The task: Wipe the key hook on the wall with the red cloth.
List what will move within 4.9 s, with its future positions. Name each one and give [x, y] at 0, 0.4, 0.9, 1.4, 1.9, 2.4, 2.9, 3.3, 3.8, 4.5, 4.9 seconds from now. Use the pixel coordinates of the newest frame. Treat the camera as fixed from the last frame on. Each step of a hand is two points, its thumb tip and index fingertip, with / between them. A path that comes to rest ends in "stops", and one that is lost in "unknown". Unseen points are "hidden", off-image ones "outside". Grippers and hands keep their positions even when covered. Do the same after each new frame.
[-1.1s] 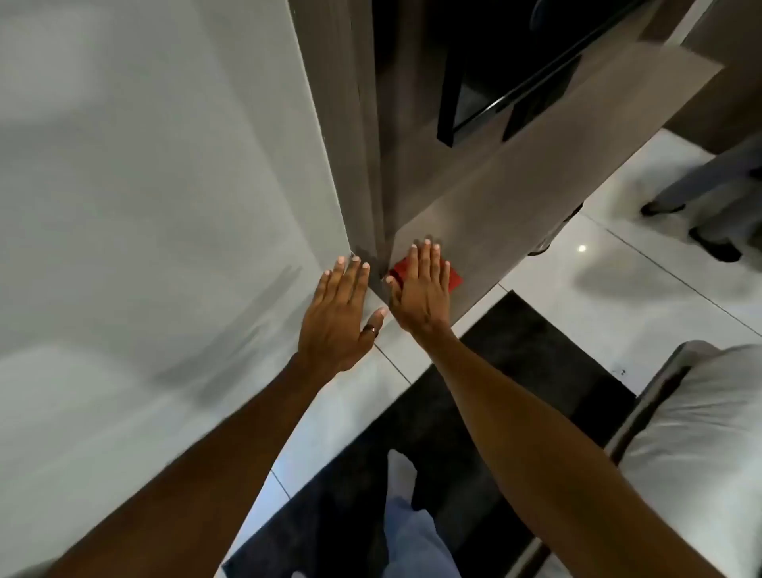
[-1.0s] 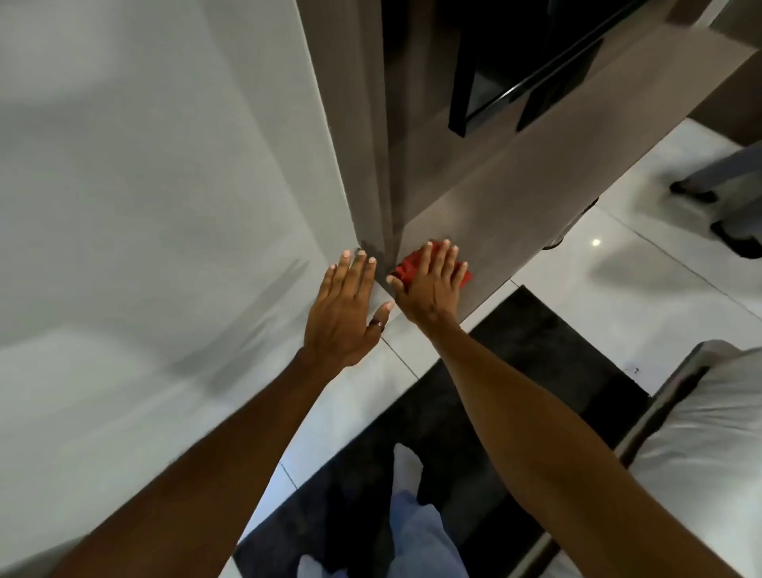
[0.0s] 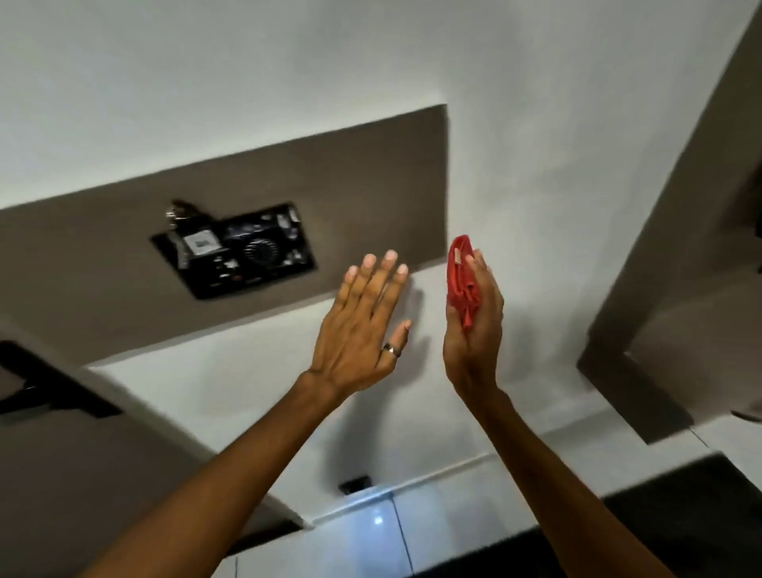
red cloth: [462, 279] [276, 239] [271, 225] [264, 228] [258, 226] [259, 215] [259, 215] [274, 237] [270, 235] [270, 226] [281, 225]
left hand: [404, 313]/[393, 261] [162, 256]/[96, 205] [141, 248]/[69, 203] [141, 246]/[71, 201] stops
right hand: [452, 294]/[469, 255] [264, 266]/[242, 225] [248, 246]/[246, 199] [234, 252]/[228, 211] [230, 248]/[220, 201] [236, 238]/[226, 185] [237, 234]/[232, 187] [252, 259]/[243, 219] [240, 264]/[238, 223] [237, 240]/[240, 203] [257, 251]/[250, 213]

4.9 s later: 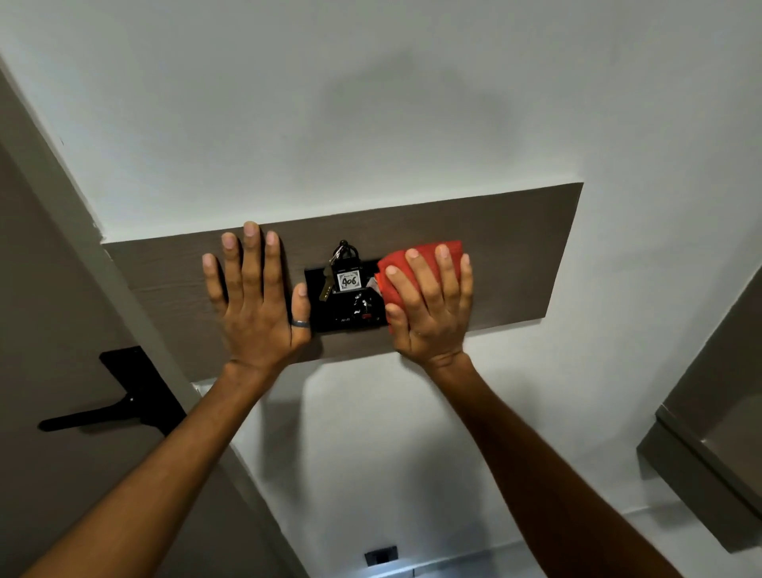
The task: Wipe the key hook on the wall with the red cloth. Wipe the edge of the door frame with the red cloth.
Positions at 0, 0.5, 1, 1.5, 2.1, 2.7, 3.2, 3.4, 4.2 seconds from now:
red cloth: [420, 272] [428, 300] [416, 270] [415, 290] [359, 310] [362, 306] [401, 283] [403, 280] [505, 355]
left hand: [293, 278]/[259, 232] [295, 277]/[261, 232] [292, 278]/[258, 232] [286, 279]/[258, 232] [286, 280]/[258, 233] [289, 284]/[260, 236] [287, 282]/[259, 233] [287, 283]/[259, 235] [457, 389]/[442, 339]
right hand: [393, 292]/[394, 257] [398, 311]/[404, 283] [383, 284]/[387, 249] [397, 298]/[407, 264] [328, 322]/[335, 290] [330, 320]/[330, 289] [373, 287]/[380, 252] [372, 296]/[376, 259] [509, 349]/[504, 327]

